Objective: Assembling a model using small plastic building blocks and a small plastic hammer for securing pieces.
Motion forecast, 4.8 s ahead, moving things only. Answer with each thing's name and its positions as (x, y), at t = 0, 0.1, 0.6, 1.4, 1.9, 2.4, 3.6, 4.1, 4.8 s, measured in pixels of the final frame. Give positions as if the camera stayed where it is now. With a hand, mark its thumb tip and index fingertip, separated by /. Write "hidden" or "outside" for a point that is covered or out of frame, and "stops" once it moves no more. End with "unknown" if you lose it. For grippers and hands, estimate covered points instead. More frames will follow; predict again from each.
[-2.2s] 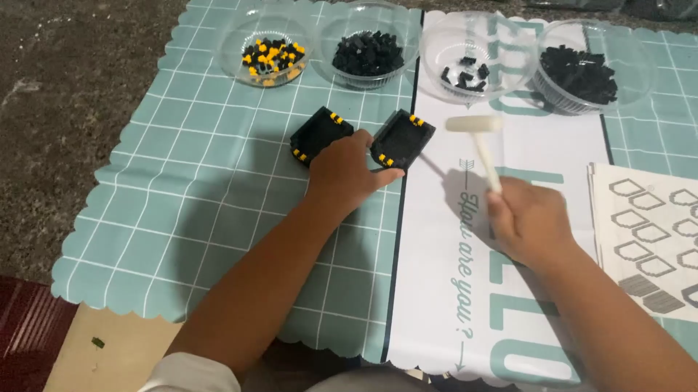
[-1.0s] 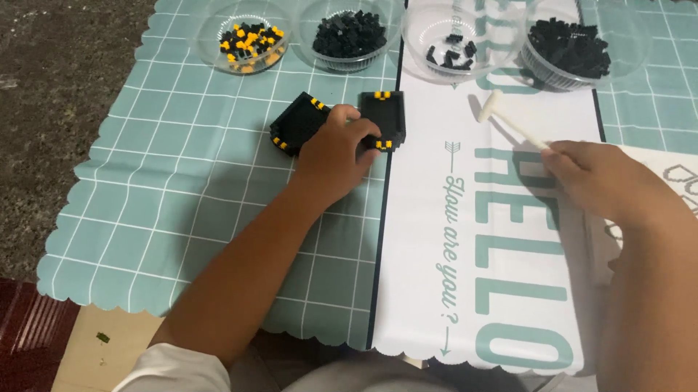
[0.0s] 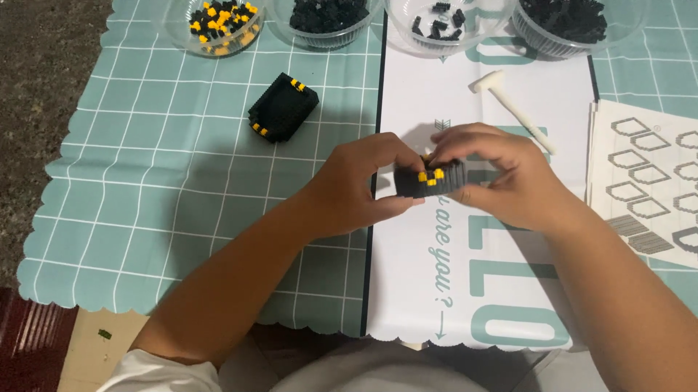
black and yellow block assembly: (430, 177) (428, 185) (472, 122) (478, 136) (458, 145) (457, 136) (488, 197) (486, 202) (493, 203)
black and yellow block assembly: (282, 107) (282, 107) (291, 103) (388, 133) (383, 151) (383, 152) (399, 201) stops
left hand: (414, 202)/(418, 172) (411, 205)/(417, 175) (301, 133)/(253, 77) (409, 188)/(383, 108) (412, 163)/(402, 125) (418, 170)/(392, 124) (421, 205)/(425, 178) (420, 209)/(424, 181) (419, 212)/(425, 183)
right hand: (447, 186)/(436, 161) (443, 194)/(438, 179) (478, 146)/(491, 124) (468, 152)/(483, 169) (488, 150)/(462, 153) (459, 166)/(535, 68) (464, 201)/(444, 174) (451, 200)/(443, 180) (452, 204)/(445, 180)

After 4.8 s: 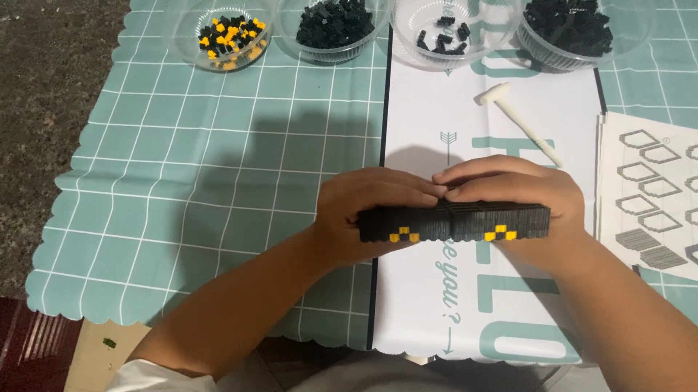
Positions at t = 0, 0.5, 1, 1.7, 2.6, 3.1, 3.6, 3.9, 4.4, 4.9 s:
black and yellow block assembly: (499, 222) (495, 221) (493, 223) (461, 189) (465, 187) (464, 189) (465, 180) (467, 172) (482, 167) (485, 157)
black and yellow block assembly: (404, 224) (402, 223) (401, 222) (396, 191) (398, 191) (397, 193) (403, 186) (405, 176) (407, 169) (407, 162)
left hand: (425, 232)/(430, 203) (426, 233)/(430, 201) (431, 229)/(437, 197) (433, 190)/(428, 176) (421, 185)/(417, 177) (428, 185)/(421, 185) (391, 152)/(420, 157) (373, 144)/(409, 144) (373, 132)/(430, 131) (374, 141)/(418, 132)
right hand: (457, 221)/(451, 198) (460, 218)/(450, 197) (466, 223)/(450, 199) (440, 185)/(438, 171) (445, 183)/(446, 171) (438, 190)/(437, 179) (441, 176)/(442, 161) (487, 135)/(446, 149) (530, 122)/(460, 118) (536, 128)/(465, 105)

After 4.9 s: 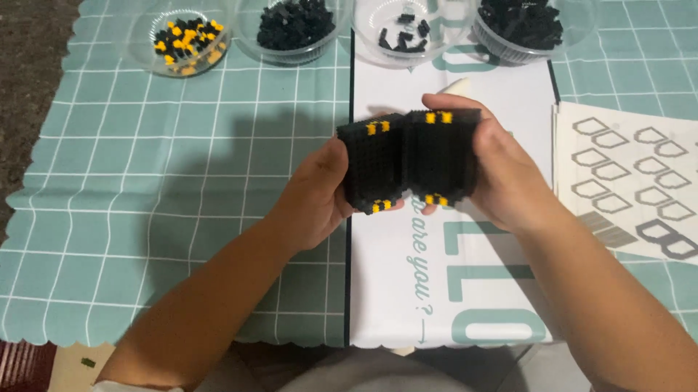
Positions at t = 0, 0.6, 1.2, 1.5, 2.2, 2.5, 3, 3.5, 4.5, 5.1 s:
black and yellow block assembly: (442, 156) (422, 185) (420, 196) (418, 200) (418, 200) (419, 200) (441, 148) (441, 158) (339, 149) (295, 130)
black and yellow block assembly: (372, 163) (390, 186) (387, 198) (385, 202) (386, 202) (386, 202) (342, 152) (293, 129) (307, 141) (246, 133)
left hand: (336, 145)/(382, 132) (397, 230)/(393, 145) (401, 238)/(397, 155) (401, 237)/(397, 161) (399, 232)/(394, 160) (398, 234)/(395, 159) (327, 121)/(352, 122) (313, 125)/(290, 100) (319, 143)/(316, 124) (182, 117)/(142, 101)
right hand: (482, 127)/(421, 106) (415, 244)/(415, 141) (412, 253)/(418, 153) (409, 253)/(412, 156) (407, 253)/(411, 153) (408, 252)/(412, 153) (454, 144)/(434, 103) (458, 149)/(470, 130) (424, 185)/(410, 173) (603, 87)/(623, 61)

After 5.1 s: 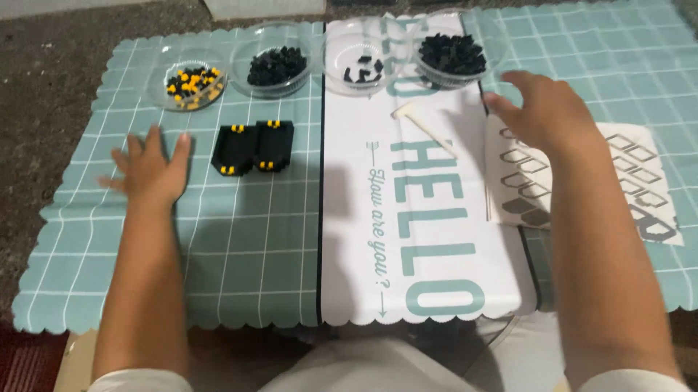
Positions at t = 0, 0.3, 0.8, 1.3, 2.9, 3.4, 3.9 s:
paper instruction sheet: (600, 180) (600, 180) (600, 180) (600, 180) (485, 134) (479, 151) (497, 147)
left hand: (184, 134)/(154, 125) (187, 142)/(152, 133) (235, 139)/(212, 118) (415, 216)/(425, 185) (375, 168)/(372, 140) (375, 173)/(376, 142) (356, 147)/(356, 127)
right hand: (488, 95)/(507, 78) (503, 110)/(517, 89) (458, 127)/(495, 92) (596, 116)/(662, 110) unknown

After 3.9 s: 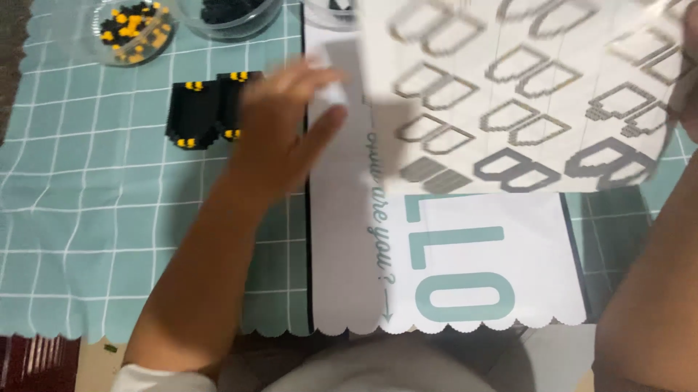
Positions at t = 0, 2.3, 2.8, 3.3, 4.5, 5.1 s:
paper instruction sheet: (523, 87) hidden hidden (582, 107) (573, 121) (573, 121)
tiny yellow brick: hidden hidden outside hidden (363, 167) (369, 181)
left hand: (340, 113)/(343, 78) (132, 21)/(137, 33) outside (370, 172)/(367, 176) (357, 181)/(357, 160) (368, 177)/(370, 161)

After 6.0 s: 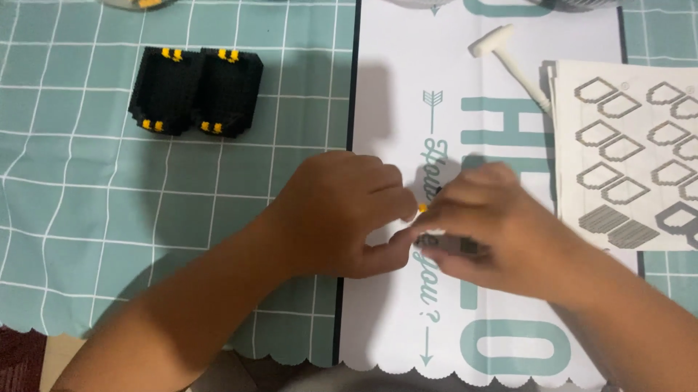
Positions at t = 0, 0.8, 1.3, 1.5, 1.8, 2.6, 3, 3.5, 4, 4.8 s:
tiny yellow brick: (422, 207) (444, 221) (441, 222) (436, 222) (430, 221) stops
tiny black brick: hidden (416, 234) (411, 216) (417, 221) (423, 223) stops
left hand: (413, 224)/(397, 219) (408, 235)/(388, 238) (399, 217)/(390, 222) (407, 219)/(399, 223) (417, 230)/(410, 226) (416, 231)/(407, 231) stops
right hand: (421, 253)/(410, 237) (446, 229)/(440, 214) (444, 228)/(444, 217) (442, 225)/(441, 223) (434, 231)/(432, 220) stops

